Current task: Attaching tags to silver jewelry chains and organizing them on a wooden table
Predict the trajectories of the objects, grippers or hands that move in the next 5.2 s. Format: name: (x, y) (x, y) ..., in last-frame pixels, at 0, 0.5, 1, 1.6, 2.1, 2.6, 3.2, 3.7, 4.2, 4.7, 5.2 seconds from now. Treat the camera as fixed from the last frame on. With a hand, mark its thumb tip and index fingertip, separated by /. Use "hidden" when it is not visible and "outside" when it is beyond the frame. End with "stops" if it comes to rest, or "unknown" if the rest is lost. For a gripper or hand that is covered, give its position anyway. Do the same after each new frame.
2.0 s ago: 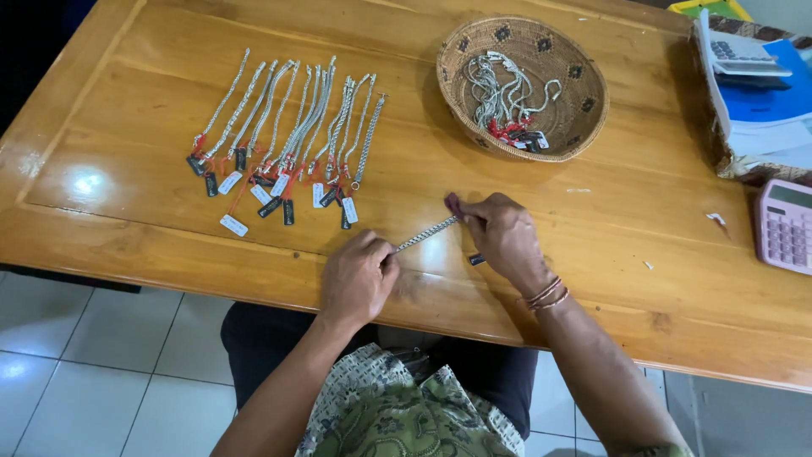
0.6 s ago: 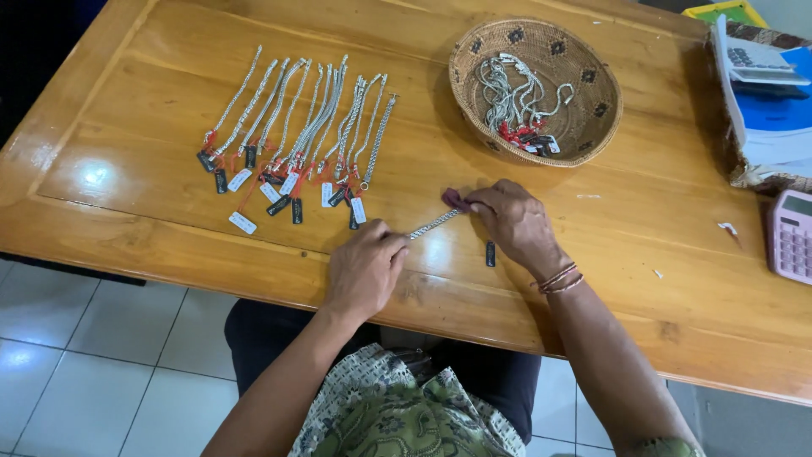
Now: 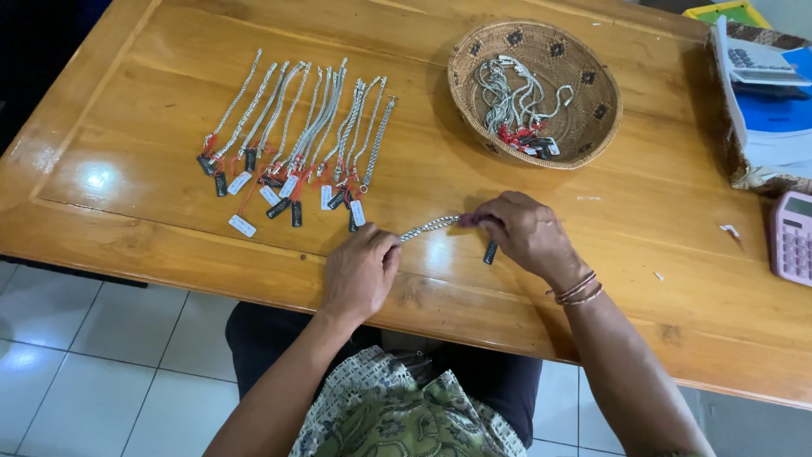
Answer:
silver chain bracelet with black tag: (431, 226) (435, 227) (449, 219) (412, 233) (449, 219) (446, 222) (411, 242) (409, 244) (435, 237) (433, 238) (446, 232)
small maroon polishing cloth: (471, 220) (476, 201) (390, 228) (413, 216) (393, 225) (387, 234) (406, 226) (405, 227) (523, 205) (472, 211) (512, 184)
left hand: (397, 251)/(396, 247) (396, 248)/(395, 247) (395, 247)/(389, 246) (390, 252)/(384, 249) (390, 251)/(386, 250) (397, 252)/(391, 256) (388, 258)/(382, 268) (386, 259)/(382, 266) (392, 260)/(384, 254) (390, 259)/(383, 265) (428, 248)/(421, 229)
right hand: (482, 221)/(481, 215) (486, 213)/(484, 205) (403, 245)/(399, 239) (431, 230)/(432, 237) (411, 249)/(413, 245) (404, 252)/(399, 247) (427, 243)/(422, 237) (425, 246)/(421, 246) (536, 214)/(523, 213) (481, 220)/(480, 217) (521, 192)/(519, 186)

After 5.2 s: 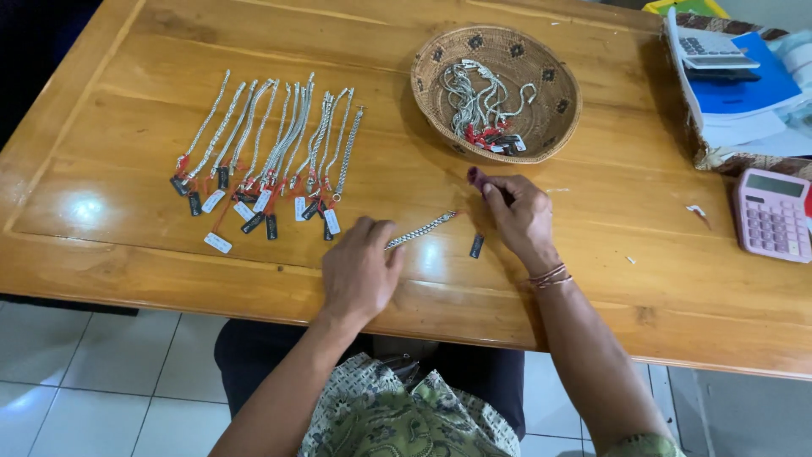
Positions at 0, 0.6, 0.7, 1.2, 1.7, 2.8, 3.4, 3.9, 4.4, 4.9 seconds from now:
silver chain bracelet with black tag: (417, 232) (423, 190) (420, 194) (430, 161) (441, 173) (442, 176) (440, 189) (430, 207) stops
small maroon polishing cloth: (480, 180) (447, 167) (438, 156) (446, 141) (455, 144) (453, 157) (456, 158) (453, 170) stops
left hand: (401, 249)/(393, 231) (429, 168)/(437, 178) (432, 159)/(439, 168) (439, 150)/(442, 158) (447, 163)/(448, 170) (444, 173)/(443, 179) (450, 175)/(447, 183) (443, 174)/(444, 180) (449, 182)/(445, 191) (447, 178)/(440, 189)
right hand: (489, 188)/(486, 182) (461, 175)/(454, 171) (440, 164)/(436, 149) (443, 137)/(440, 154) (459, 140)/(452, 168) (458, 149)/(455, 180) (460, 153)/(452, 178) (451, 171)/(448, 178) (455, 158)/(454, 184) (451, 161)/(450, 182)

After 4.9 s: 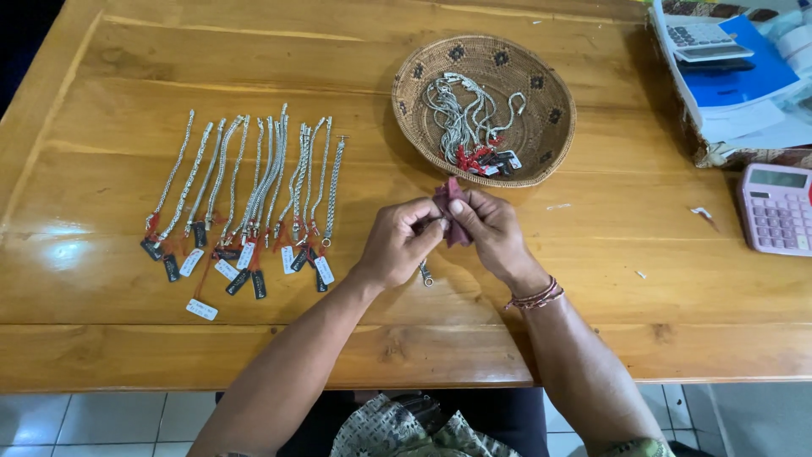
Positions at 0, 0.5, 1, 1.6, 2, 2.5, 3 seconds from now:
small maroon polishing cloth: (450, 207) (469, 196) (448, 221) (453, 207) (469, 203) (446, 207) (450, 209)
left hand: (445, 222)/(439, 235) (437, 208)/(438, 224) (440, 213)/(443, 221) (444, 216)/(447, 226) (445, 217)/(444, 226) stops
right hand: (447, 201)/(448, 223) (464, 185)/(457, 205) (447, 208)/(441, 212) (448, 202)/(441, 215) (466, 189)/(453, 213) (453, 198)/(446, 209) (455, 199)/(456, 222)

